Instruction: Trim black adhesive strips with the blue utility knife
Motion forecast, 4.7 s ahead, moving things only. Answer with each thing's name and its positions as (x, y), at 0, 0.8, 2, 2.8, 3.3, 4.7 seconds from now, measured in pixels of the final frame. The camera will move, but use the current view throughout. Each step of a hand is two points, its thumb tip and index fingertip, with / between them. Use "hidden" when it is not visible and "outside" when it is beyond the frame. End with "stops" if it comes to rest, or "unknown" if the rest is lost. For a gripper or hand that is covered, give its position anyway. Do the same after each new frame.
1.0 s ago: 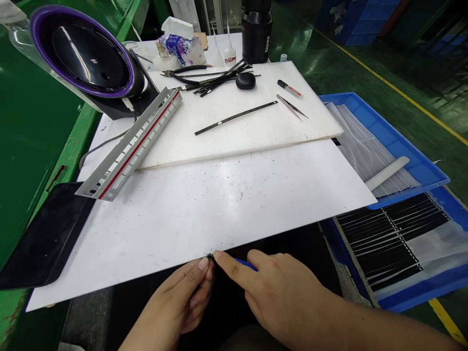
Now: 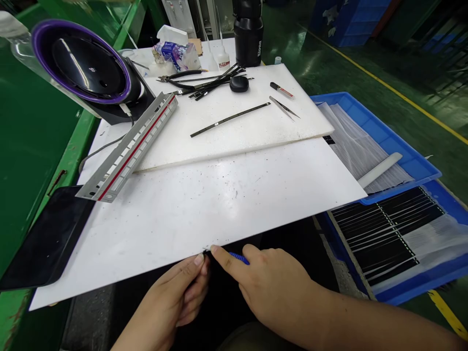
blue utility knife: (241, 258) (243, 257) (260, 246) (246, 256) (243, 260) (246, 251)
left hand: (206, 254)/(201, 285) (205, 255)/(201, 281) (208, 256)/(206, 282) (206, 253)/(211, 279) (208, 253)/(209, 281) (208, 253)/(206, 280)
right hand: (247, 278)/(214, 249) (248, 273)/(214, 249) (260, 256)/(244, 214) (255, 271)/(222, 247) (253, 288)/(222, 248) (254, 265)/(224, 244)

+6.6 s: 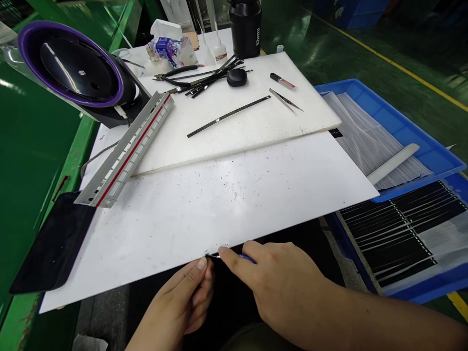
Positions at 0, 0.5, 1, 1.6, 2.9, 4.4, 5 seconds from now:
blue utility knife: (247, 258) (248, 258) (248, 258) (248, 259) (263, 244) (236, 269) (234, 269)
black adhesive strip: (208, 258) (209, 259) (209, 259) (208, 258) (187, 279) (201, 262) (200, 262)
left hand: (209, 258)/(209, 288) (209, 258)/(210, 286) (209, 257)/(209, 287) (210, 258)/(207, 290) (197, 277)/(206, 287) (204, 260)/(208, 287) (203, 260)/(208, 286)
right hand: (255, 277)/(221, 253) (256, 275)/(223, 252) (256, 276)/(223, 251) (256, 277)/(224, 253) (268, 265)/(239, 231) (240, 292)/(212, 256) (240, 294)/(211, 257)

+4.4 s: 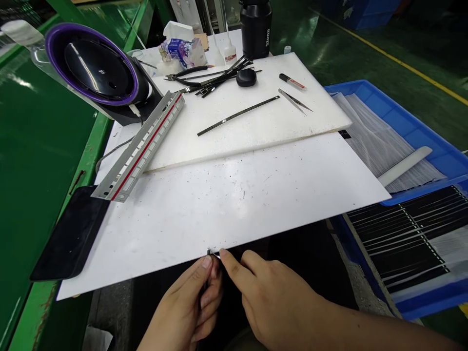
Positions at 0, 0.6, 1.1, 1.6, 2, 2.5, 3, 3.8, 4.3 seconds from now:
blue utility knife: (244, 266) (242, 266) (243, 268) (243, 268) (242, 269) (253, 259) (259, 261) (250, 262) (249, 263)
black adhesive strip: (210, 257) (210, 257) (209, 257) (209, 257) (208, 257) (204, 281) (210, 278) (217, 257) (216, 257)
left hand: (213, 255)/(217, 282) (212, 255)/(217, 281) (211, 256)/(215, 280) (211, 255)/(214, 281) (210, 257)/(214, 282) (212, 267)/(222, 276) (214, 258)/(224, 277) (216, 255)/(219, 281) (216, 254)/(217, 281)
right hand: (249, 289)/(220, 252) (248, 291)/(220, 253) (251, 292)/(221, 251) (248, 295)/(219, 253) (245, 308)/(220, 252) (271, 277)/(238, 243) (271, 278)/(243, 244) (254, 279)/(225, 250) (254, 281)/(226, 250)

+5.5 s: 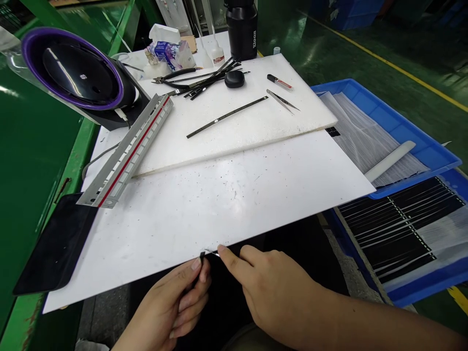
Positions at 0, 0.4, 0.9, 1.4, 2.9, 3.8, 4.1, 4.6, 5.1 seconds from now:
blue utility knife: (241, 259) (246, 257) (243, 257) (242, 255) (266, 208) (261, 204) stops
black adhesive strip: (202, 261) (198, 279) (209, 258) (209, 257) (199, 289) (235, 255) (217, 267) (241, 226) (263, 185)
grey slotted panel with red stripe: (128, 151) (128, 151) (128, 151) (128, 151) (128, 151) (128, 151) (128, 151) (64, 180) (236, 190)
left hand: (203, 256)/(206, 282) (201, 262)/(214, 269) (207, 257)/(204, 287) (209, 258)/(203, 288) (204, 269)/(219, 283) (239, 263)/(248, 239) (126, 213)/(95, 183) outside/(27, 238) (89, 281)/(108, 279)
right hand: (250, 280)/(219, 248) (252, 273)/(223, 245) (247, 272)/(218, 249) (253, 272)/(219, 252) (272, 228)/(240, 193) (235, 249)/(229, 245) (280, 199)/(274, 199) unknown

